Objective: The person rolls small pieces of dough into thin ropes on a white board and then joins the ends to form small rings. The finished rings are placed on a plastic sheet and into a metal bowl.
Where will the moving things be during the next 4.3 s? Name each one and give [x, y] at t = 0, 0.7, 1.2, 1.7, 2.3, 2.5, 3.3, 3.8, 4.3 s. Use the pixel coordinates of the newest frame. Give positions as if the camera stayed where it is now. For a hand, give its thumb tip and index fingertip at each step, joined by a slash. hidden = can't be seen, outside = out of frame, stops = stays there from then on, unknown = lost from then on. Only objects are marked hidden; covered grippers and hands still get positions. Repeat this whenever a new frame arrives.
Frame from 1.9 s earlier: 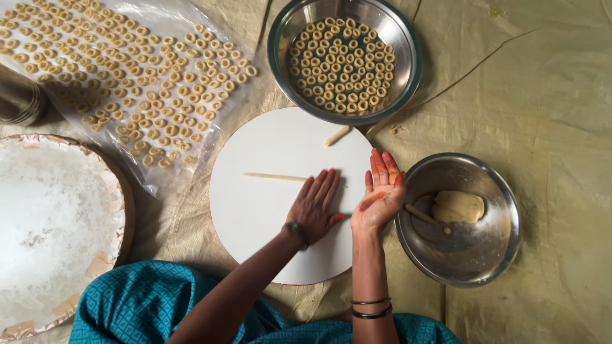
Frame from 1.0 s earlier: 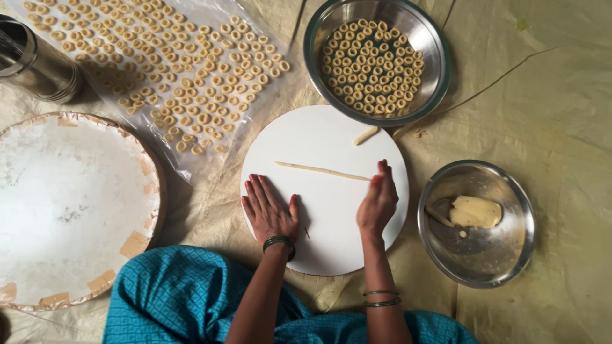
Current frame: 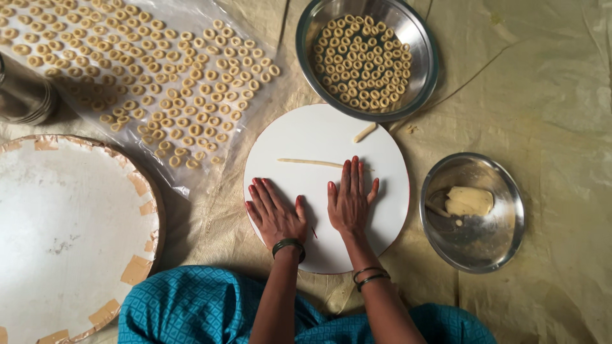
long thin dough rope: [326, 163] [326, 165] [323, 183] [323, 183] [323, 183] [323, 183] [317, 172] [316, 200] [322, 177]
left hand: [298, 195]/[260, 179] [300, 195]/[262, 177] [289, 189]/[250, 180] [283, 196]/[239, 176] [245, 180]/[234, 160] [243, 166]/[251, 154] [219, 150]/[253, 145] [231, 151]/[259, 146] [235, 153]/[260, 146]
right hand: [331, 183]/[350, 161] [339, 181]/[354, 164] [342, 195]/[363, 181] [345, 199]/[362, 187] [342, 217]/[354, 205] [340, 219]/[350, 206] [274, 144]/[280, 116] [270, 202]/[275, 174] [301, 141]/[311, 117]

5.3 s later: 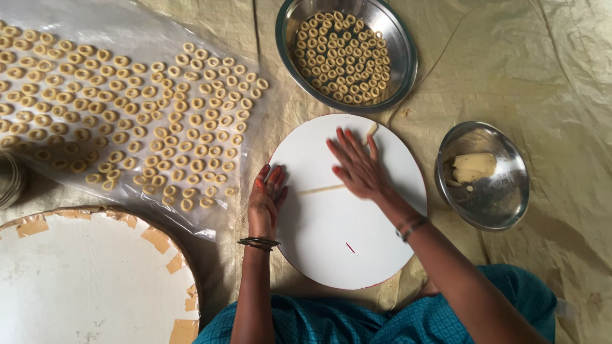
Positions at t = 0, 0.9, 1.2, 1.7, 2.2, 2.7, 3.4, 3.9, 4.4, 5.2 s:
long thin dough rope: [342, 186] [345, 194] [349, 202] [345, 190] [342, 181] [351, 199] [335, 189] [334, 184] [340, 196] [341, 198]
left hand: [259, 181]/[267, 165] [254, 178]/[267, 165] [255, 176]/[267, 164] [253, 176]/[267, 164] [251, 177]/[265, 164] [251, 176]/[266, 164] [248, 177]/[265, 165] stops
right hand: [335, 166]/[331, 139] [345, 180]/[344, 152] [351, 191]/[349, 163] [342, 169]/[343, 141] [334, 150]/[337, 123] [328, 203]/[327, 174] [304, 182]/[304, 153] [287, 154]/[291, 126] [290, 196]/[290, 166] [320, 191]/[319, 163]

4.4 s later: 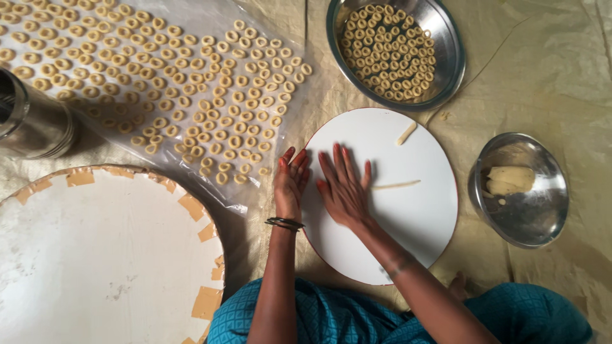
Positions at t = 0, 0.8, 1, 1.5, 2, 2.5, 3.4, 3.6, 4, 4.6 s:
long thin dough rope: [371, 188] [372, 191] [369, 174] [374, 192] [373, 164] [377, 186] [373, 183] [368, 166] stops
right hand: [320, 182]/[324, 153] [351, 181]/[354, 153] [347, 144]/[350, 118] [378, 186]/[376, 158] [370, 130]/[372, 102] [353, 188]/[353, 159] [351, 178]/[354, 150] [346, 146]/[350, 121] [316, 150]/[319, 121] [318, 148]/[320, 120]

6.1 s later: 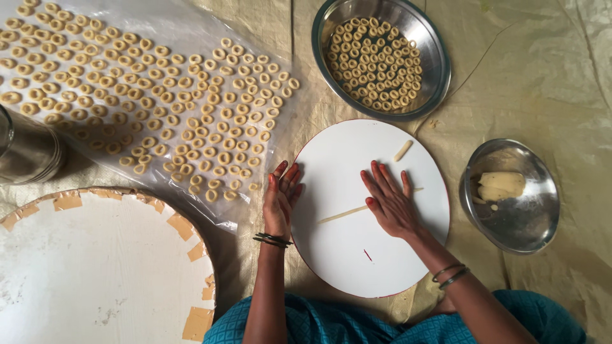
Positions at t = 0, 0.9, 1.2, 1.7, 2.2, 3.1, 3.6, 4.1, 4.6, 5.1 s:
long thin dough rope: [367, 206] [366, 190] [366, 190] [366, 190] [366, 190] [366, 190] [366, 190] [368, 186] [364, 173] [369, 187]
left hand: [268, 175]/[285, 162] [277, 177]/[286, 165] [315, 201]/[290, 179] [335, 249]/[296, 201] [330, 247]/[296, 200] [329, 252]/[295, 205] [280, 187]/[274, 176] [258, 169]/[276, 156] [256, 175]/[277, 157] [265, 175]/[280, 159]
right hand: [368, 196]/[365, 169] [371, 272]/[397, 230] [372, 272]/[397, 236] [370, 261]/[392, 229] outside [432, 289]/[422, 263] [362, 208]/[363, 190] [315, 194]/[315, 159] [299, 163]/[298, 132] [309, 196]/[303, 165]

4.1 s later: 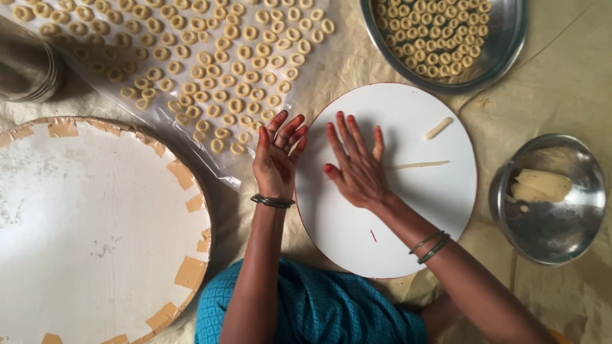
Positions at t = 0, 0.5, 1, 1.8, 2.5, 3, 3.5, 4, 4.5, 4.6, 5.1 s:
long thin dough rope: [386, 168] [384, 151] [387, 168] [398, 171] [398, 181] [401, 158] [403, 176] [394, 158] [399, 152] [403, 147] [408, 160]
left hand: [261, 128]/[286, 114] [256, 134]/[285, 116] [266, 137]/[290, 118] [276, 135]/[299, 118] [287, 136]/[310, 119] [287, 136]/[310, 119] [285, 136]/[309, 117] [284, 138]/[307, 121] [285, 138]/[307, 121] [285, 139]/[307, 122] [293, 140]/[316, 125]
right hand: [323, 165]/[331, 125] [311, 126]/[316, 88] [316, 166]/[315, 129] [349, 161]/[351, 129] [396, 169]/[399, 138] [340, 127]/[343, 92] [337, 179]/[338, 143] [326, 158]/[324, 121] [331, 130]/[333, 98] [341, 121]/[345, 88] [349, 151]/[354, 119]

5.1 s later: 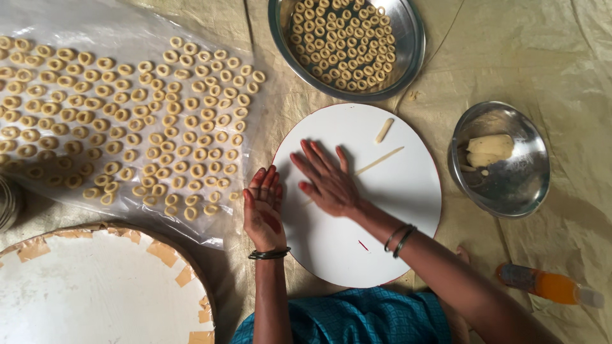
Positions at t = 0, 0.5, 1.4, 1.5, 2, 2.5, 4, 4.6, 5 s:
left hand: [242, 192]/[262, 170] [267, 184]/[268, 169] [318, 199]/[319, 195] [318, 195]/[321, 193] [313, 188]/[318, 182] [317, 188]/[318, 180] [305, 186]/[301, 182] [294, 183]/[294, 178] [299, 190]/[294, 180]
right hand: [300, 183]/[295, 154] [324, 199]/[319, 188] [332, 187]/[330, 184] [331, 185]/[328, 182] [322, 186]/[317, 176] [323, 193]/[320, 185] [324, 186]/[322, 183] [319, 193]/[311, 185] [315, 183]/[308, 179]

